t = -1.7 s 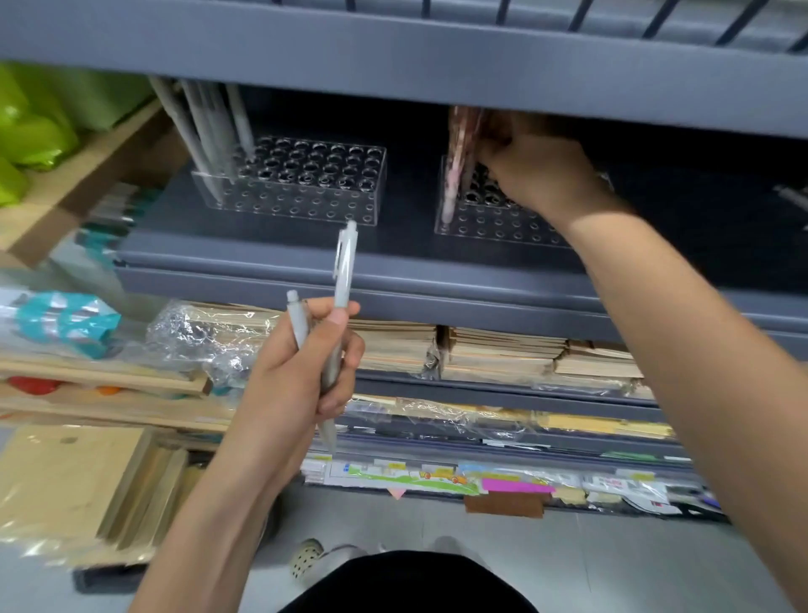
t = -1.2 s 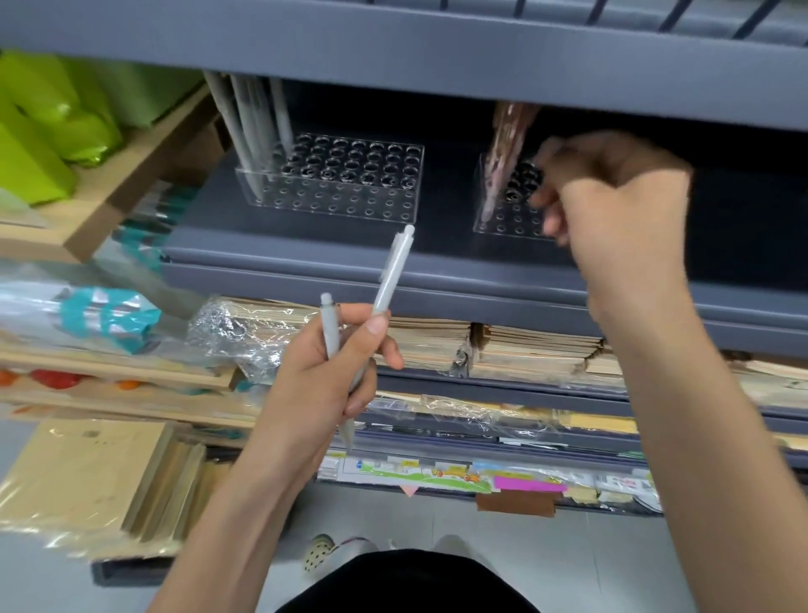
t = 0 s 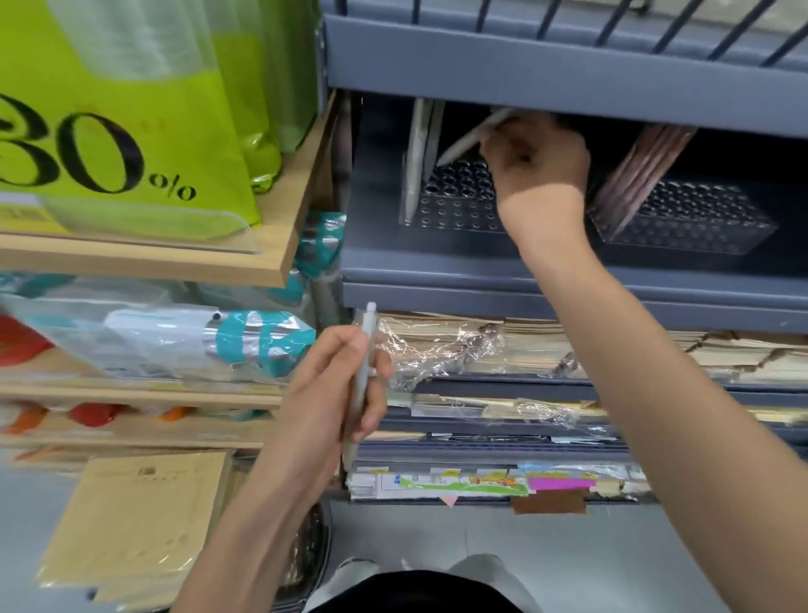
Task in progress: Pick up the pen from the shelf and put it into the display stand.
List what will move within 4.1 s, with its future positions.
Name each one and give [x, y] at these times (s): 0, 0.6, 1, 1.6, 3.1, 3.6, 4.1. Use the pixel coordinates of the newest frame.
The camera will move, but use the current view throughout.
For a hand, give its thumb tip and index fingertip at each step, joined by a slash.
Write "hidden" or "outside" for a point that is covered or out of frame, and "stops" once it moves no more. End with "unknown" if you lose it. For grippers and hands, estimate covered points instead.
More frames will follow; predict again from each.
white click pen: [486, 129] [438, 134] hidden hidden hidden hidden hidden
pale grey click pen: [360, 379] [333, 366] [340, 356] [442, 251] [435, 154] [435, 162] [435, 162]
left hand: [362, 337]/[376, 354] [331, 356]/[347, 326] [330, 346]/[347, 336] [391, 306]/[392, 289] [435, 279]/[418, 252] [436, 285]/[432, 257] [440, 509]/[457, 519]
right hand: [489, 135]/[485, 133] [445, 135]/[450, 131] [415, 235]/[409, 237] [428, 272]/[419, 259] [435, 155]/[445, 144] [519, 177]/[502, 170] [672, 554]/[658, 549]

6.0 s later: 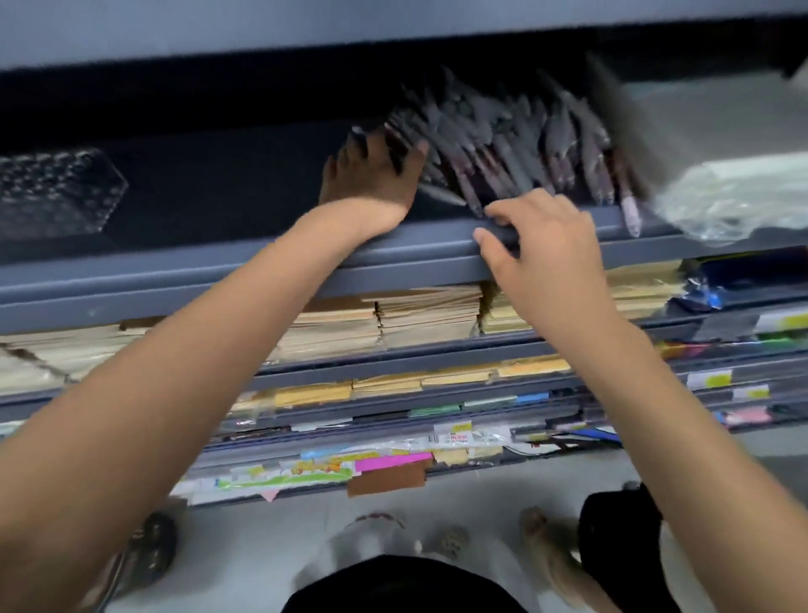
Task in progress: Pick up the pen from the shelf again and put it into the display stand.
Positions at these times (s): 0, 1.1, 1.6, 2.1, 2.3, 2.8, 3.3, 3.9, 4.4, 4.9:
bunch of grey, white and pink pens: [423, 145] [415, 141] [413, 141] [411, 141] [405, 144] [405, 143] [406, 145] [405, 146] [396, 149] [397, 151]
left hand: [419, 144]/[379, 132] [325, 13]/[311, 5] unknown
right hand: [483, 229]/[493, 211] [420, 200]/[464, 195] [408, 200]/[464, 202] [405, 193]/[462, 194] [426, 188]/[463, 181] [487, 180]/[481, 174] [476, 174]/[484, 162] [489, 167]/[481, 151] [482, 180]/[460, 166] [484, 186]/[460, 173]

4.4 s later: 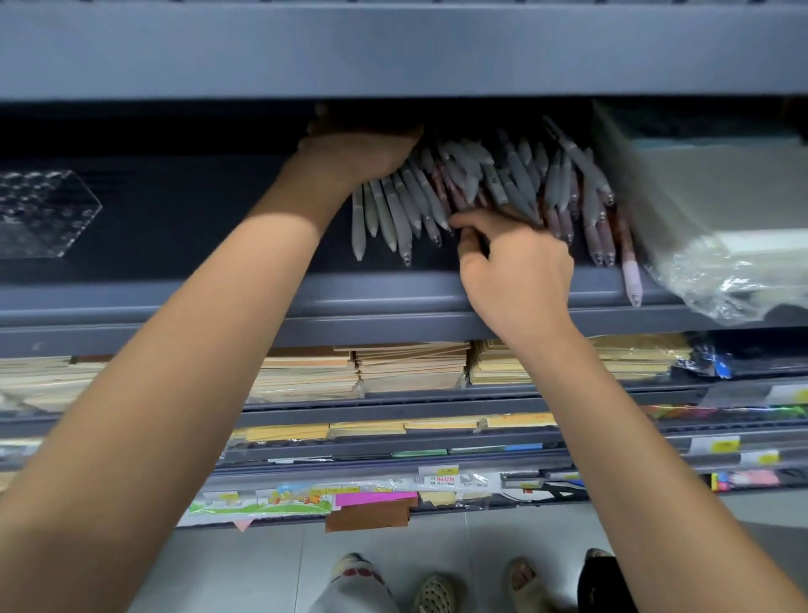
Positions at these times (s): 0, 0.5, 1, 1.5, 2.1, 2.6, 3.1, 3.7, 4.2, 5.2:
bunch of grey, white and pink pens: [389, 187] [388, 191] [331, 204] [302, 200] [271, 198] outside outside outside outside outside
pink click pen: hidden [445, 198] [439, 198] [428, 186] [461, 222] [279, 267] outside outside outside outside
white click pen: hidden hidden hidden hidden hidden [10, 315] outside outside outside outside
left hand: [431, 112]/[384, 97] [434, 203]/[395, 196] [365, 207]/[335, 224] [327, 219]/[298, 222] [302, 187]/[301, 194] [22, 352]/[53, 296] outside outside outside outside
right hand: [472, 231]/[451, 214] [474, 237]/[450, 220] [459, 231]/[457, 224] [436, 210]/[464, 186] [442, 272]/[436, 290] [267, 347]/[266, 313] outside outside outside outside

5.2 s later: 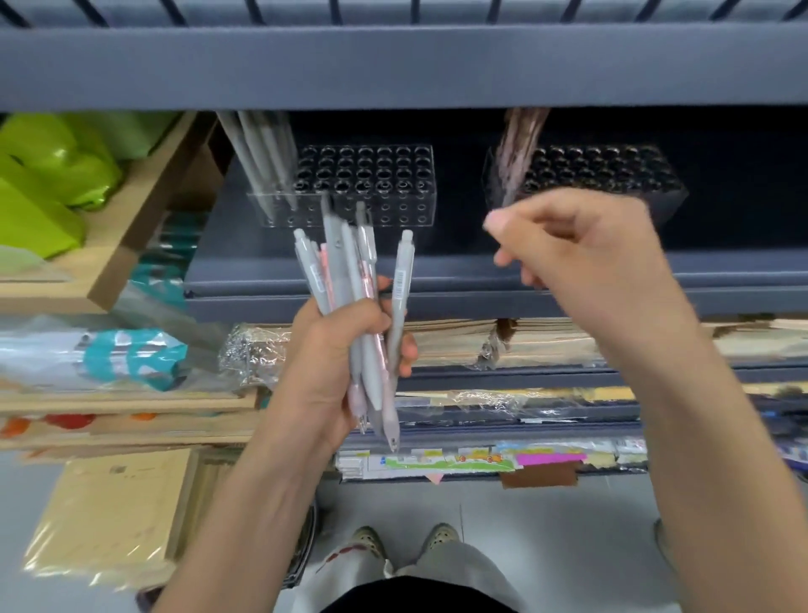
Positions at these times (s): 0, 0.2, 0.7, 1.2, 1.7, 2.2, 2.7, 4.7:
bunch of grey, white and pink pens: [357, 322] [372, 337] [297, 346] [234, 342] [170, 350] [175, 348] [168, 344] [184, 341]
white click pen: [399, 307] [411, 322] [378, 262] [290, 261] [288, 160] [283, 147] [283, 154] [257, 159]
white click pen: hidden hidden [314, 293] [268, 291] [237, 304] [239, 307] [251, 300] [295, 129]
left hand: [393, 327]/[395, 295] [405, 343]/[417, 313] [341, 349]/[330, 309] [268, 338]/[264, 311] [221, 349]/[221, 339] [198, 346]/[212, 327] [203, 342]/[214, 332] [230, 321]/[220, 333]
right hand: [492, 217]/[488, 233] [404, 292]/[412, 293] [389, 210]/[399, 234] [278, 231]/[285, 239] [290, 152]/[283, 140] [267, 134]/[287, 117] [278, 162]/[290, 158] [319, 88]/[328, 105]

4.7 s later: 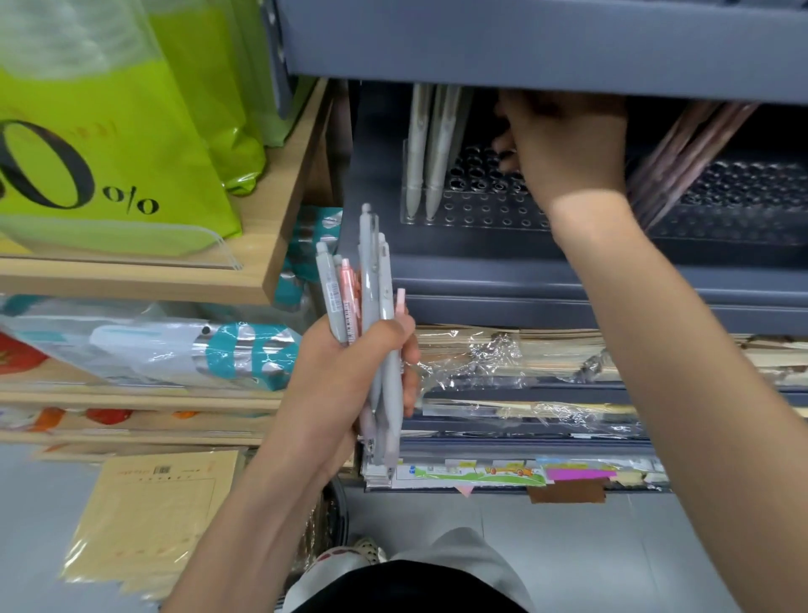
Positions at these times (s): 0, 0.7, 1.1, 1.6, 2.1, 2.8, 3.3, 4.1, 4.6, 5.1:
bunch of grey, white and pink pens: [369, 339] [402, 353] [406, 359] [394, 356] [373, 340] [369, 359] [368, 361] [405, 354] [376, 343] [357, 324]
white click pen: [389, 348] [421, 361] [430, 359] [454, 299] [494, 218] [471, 122] [463, 133] [465, 133] hidden hidden
grey click pen: hidden hidden hidden hidden hidden [382, 343] [382, 345] [429, 330] [454, 265] [582, 225]
grey click pen: [370, 297] [406, 315] [413, 318] [396, 320] [367, 300] [365, 315] [361, 315] [407, 315] [369, 303] [346, 274]
left hand: [412, 321]/[413, 333] [448, 330]/[437, 358] [457, 332]/[449, 357] [434, 322]/[427, 353] [402, 313]/[401, 320] [404, 315]/[415, 322] [393, 322]/[401, 340] [431, 306]/[446, 319] [380, 281]/[400, 300] [360, 250]/[374, 258]
right hand: [505, 83]/[497, 101] [440, 272]/[436, 276] [443, 276]/[441, 277] [487, 223]/[471, 233] [499, 207]/[488, 207] [490, 109]/[480, 120] [481, 120]/[477, 121] [440, 252]/[439, 265] [498, 208]/[476, 196] [678, 182]/[664, 147]

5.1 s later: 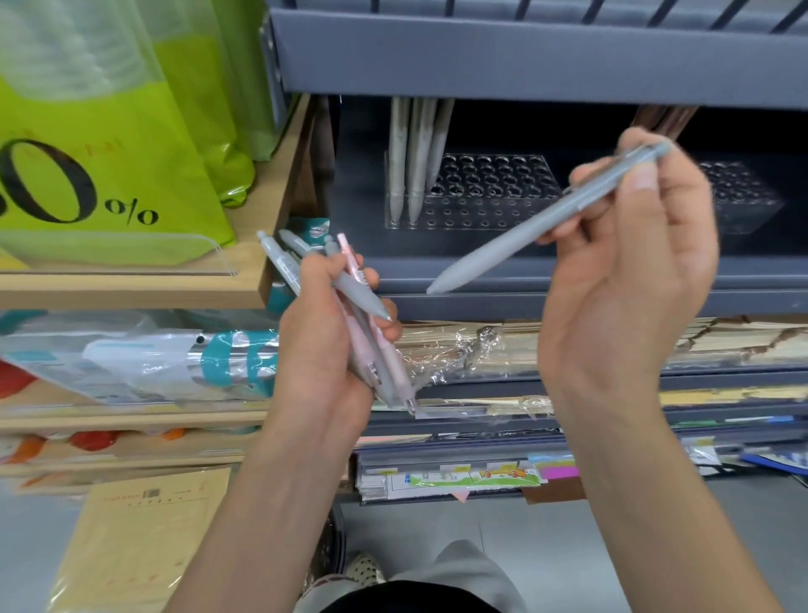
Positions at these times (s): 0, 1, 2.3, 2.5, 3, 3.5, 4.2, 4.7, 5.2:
bunch of grey, white and pink pens: [350, 322] [357, 343] [371, 361] [371, 370] [376, 382] [378, 390] [416, 400] [418, 409] [398, 413]
grey click pen: [549, 219] [446, 139] [441, 141] [441, 141] hidden hidden hidden hidden hidden
grey click pen: [337, 276] [359, 305] [477, 210] [507, 153] [446, 153] stops
left hand: [349, 252]/[363, 259] [369, 283]/[383, 304] [397, 299]/[412, 326] [394, 301]/[415, 322] [403, 322]/[410, 343] [407, 331]/[415, 351] [442, 346]/[444, 360] [445, 354]/[443, 369] [430, 355]/[431, 371]
right hand: [626, 176]/[612, 147] [480, 80]/[498, 67] [516, 182]/[506, 181] [555, 150]/[550, 141] [464, 97]/[474, 125] [456, 111]/[473, 130] [441, 117]/[447, 136] [439, 119]/[453, 131] [441, 129]/[452, 137]

